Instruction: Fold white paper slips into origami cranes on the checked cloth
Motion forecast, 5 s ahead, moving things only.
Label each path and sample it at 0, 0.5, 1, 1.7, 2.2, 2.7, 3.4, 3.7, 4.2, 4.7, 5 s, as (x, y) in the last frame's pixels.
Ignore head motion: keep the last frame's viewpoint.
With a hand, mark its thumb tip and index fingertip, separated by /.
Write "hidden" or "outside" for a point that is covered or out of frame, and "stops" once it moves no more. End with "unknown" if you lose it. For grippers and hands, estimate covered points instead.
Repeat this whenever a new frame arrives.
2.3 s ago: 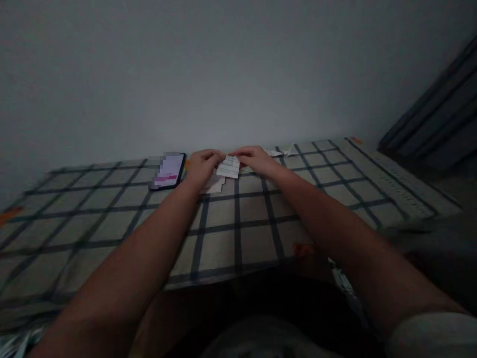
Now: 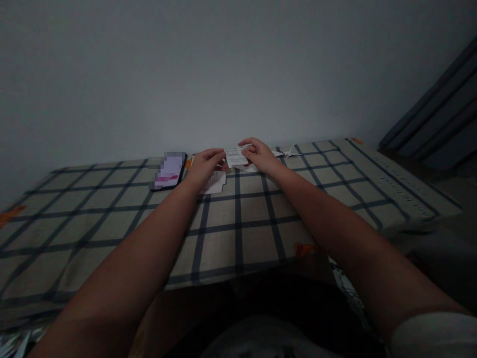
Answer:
white printed paper slip: (236, 156) (233, 157) (233, 155) (234, 155) (232, 157) (227, 146) (231, 145) (233, 142) (233, 141) (231, 139) (229, 146)
left hand: (228, 154)/(228, 152) (230, 156)/(228, 158) (229, 153)/(229, 159) (231, 155)/(229, 152) (230, 154)/(231, 156) (219, 149)/(221, 145) (213, 146)/(219, 140) (225, 152)/(224, 153) (223, 151)/(218, 155) (220, 149)/(208, 137) (227, 152)/(223, 148)
right hand: (242, 152)/(239, 147) (242, 143)/(239, 146) (238, 154)/(241, 160) (236, 155)/(239, 160) (237, 153)/(241, 157) (246, 148)/(249, 143) (244, 144)/(243, 148) (245, 141)/(245, 148) (245, 142)/(245, 147) (245, 143)/(249, 140) (242, 150)/(244, 135)

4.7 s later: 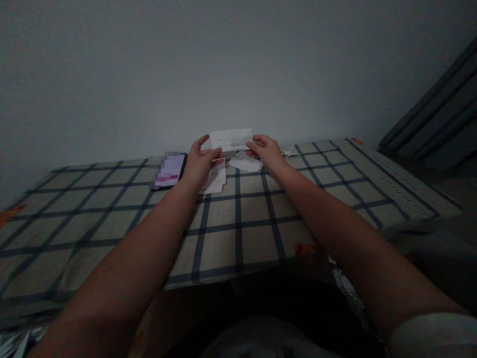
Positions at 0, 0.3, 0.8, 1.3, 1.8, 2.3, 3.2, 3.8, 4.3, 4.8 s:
white printed paper slip: (232, 139) (229, 146) (231, 145) (230, 144) (233, 148) (233, 145) (231, 150) (232, 148) (232, 147) (232, 154)
left hand: (220, 149)/(208, 136) (228, 152)/(224, 148) (231, 157)/(227, 149) (230, 156)/(225, 150) (233, 160)/(229, 150) (232, 159)/(229, 149) (234, 159)/(230, 154) (234, 159)/(232, 156) (231, 157)/(228, 157) (234, 166)/(228, 169)
right hand: (245, 143)/(249, 139) (242, 150)/(244, 135) (242, 148)/(243, 150) (237, 155)/(239, 155) (238, 158)/(239, 157) (237, 157)/(238, 156) (235, 161)/(238, 163) (236, 159)/(238, 161) (237, 153)/(241, 156) (238, 160)/(241, 161)

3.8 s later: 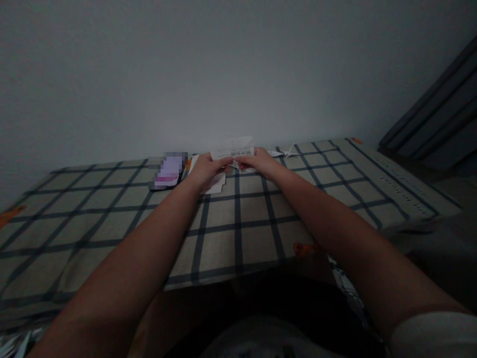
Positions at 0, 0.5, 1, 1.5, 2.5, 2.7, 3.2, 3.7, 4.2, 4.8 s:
white printed paper slip: (232, 148) (231, 147) (232, 154) (228, 161) (232, 159) (232, 160) (232, 162) (232, 159) (235, 142) (233, 150)
left hand: (234, 159)/(231, 157) (230, 157)/(227, 157) (234, 166)/(227, 169) (234, 168)/(236, 162) (231, 158)/(230, 157) (232, 157)/(230, 155) (233, 157)/(230, 157) (232, 155)/(227, 149) (224, 156)/(224, 150) (231, 156)/(229, 155)
right hand: (235, 159)/(237, 161) (237, 153)/(240, 156) (237, 160)/(240, 162) (234, 161)/(234, 160) (237, 154)/(236, 152) (237, 154)/(236, 154) (235, 156)/(236, 156) (235, 151)/(236, 152) (245, 141)/(246, 145) (239, 153)/(238, 155)

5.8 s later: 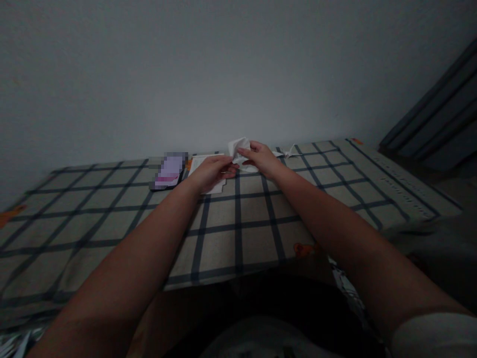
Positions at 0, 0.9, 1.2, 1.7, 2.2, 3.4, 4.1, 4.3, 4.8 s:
white printed paper slip: (238, 149) (239, 146) (239, 146) (240, 144) (235, 149) (231, 151) stops
left hand: (234, 158)/(235, 163) (234, 156)/(233, 161) (235, 157)/(233, 162) (234, 155)/(230, 145) (229, 156)/(230, 150) (231, 156)/(230, 156) (232, 157)/(230, 147) (232, 156)/(230, 152) (233, 156)/(231, 154)

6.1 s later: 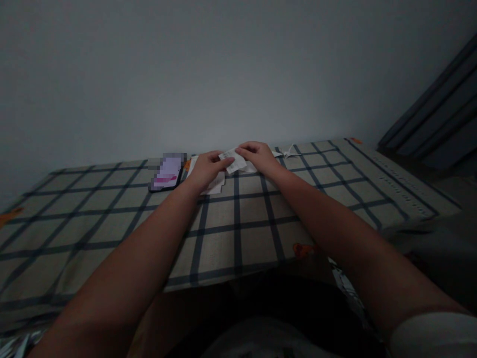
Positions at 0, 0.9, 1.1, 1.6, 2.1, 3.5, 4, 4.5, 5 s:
white printed paper slip: (234, 162) (226, 153) (225, 152) (225, 153) (225, 153) (232, 158) (231, 158) (232, 155) (232, 152)
left hand: (234, 159)/(231, 161) (229, 154)/(226, 155) (226, 152)/(225, 153) (226, 155)/(226, 154) (228, 155)/(226, 153) (234, 159)/(231, 162) (231, 157)/(228, 161) (228, 154)/(229, 158) (225, 150)/(226, 157)
right hand: (235, 150)/(236, 152) (237, 153)/(236, 152) (235, 155)/(234, 152) (237, 154)/(236, 154) (237, 150)/(235, 153) (234, 159)/(239, 165) (233, 157)/(238, 161) (236, 156)/(238, 158) (237, 153)/(240, 158)

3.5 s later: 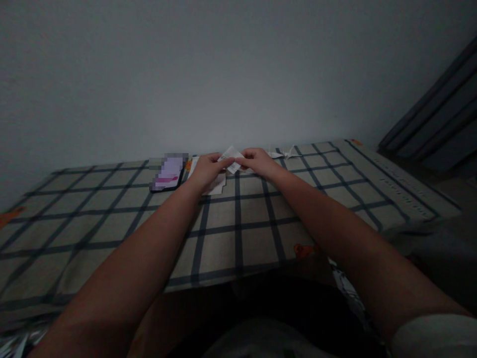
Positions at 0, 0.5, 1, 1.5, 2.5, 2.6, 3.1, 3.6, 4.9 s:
white printed paper slip: (233, 159) (232, 158) (233, 156) (233, 153) (233, 166) (234, 168) stops
left hand: (235, 160)/(232, 162) (232, 158)/(229, 161) (229, 155)/(230, 159) (226, 151)/(227, 157) (231, 158)/(228, 158) stops

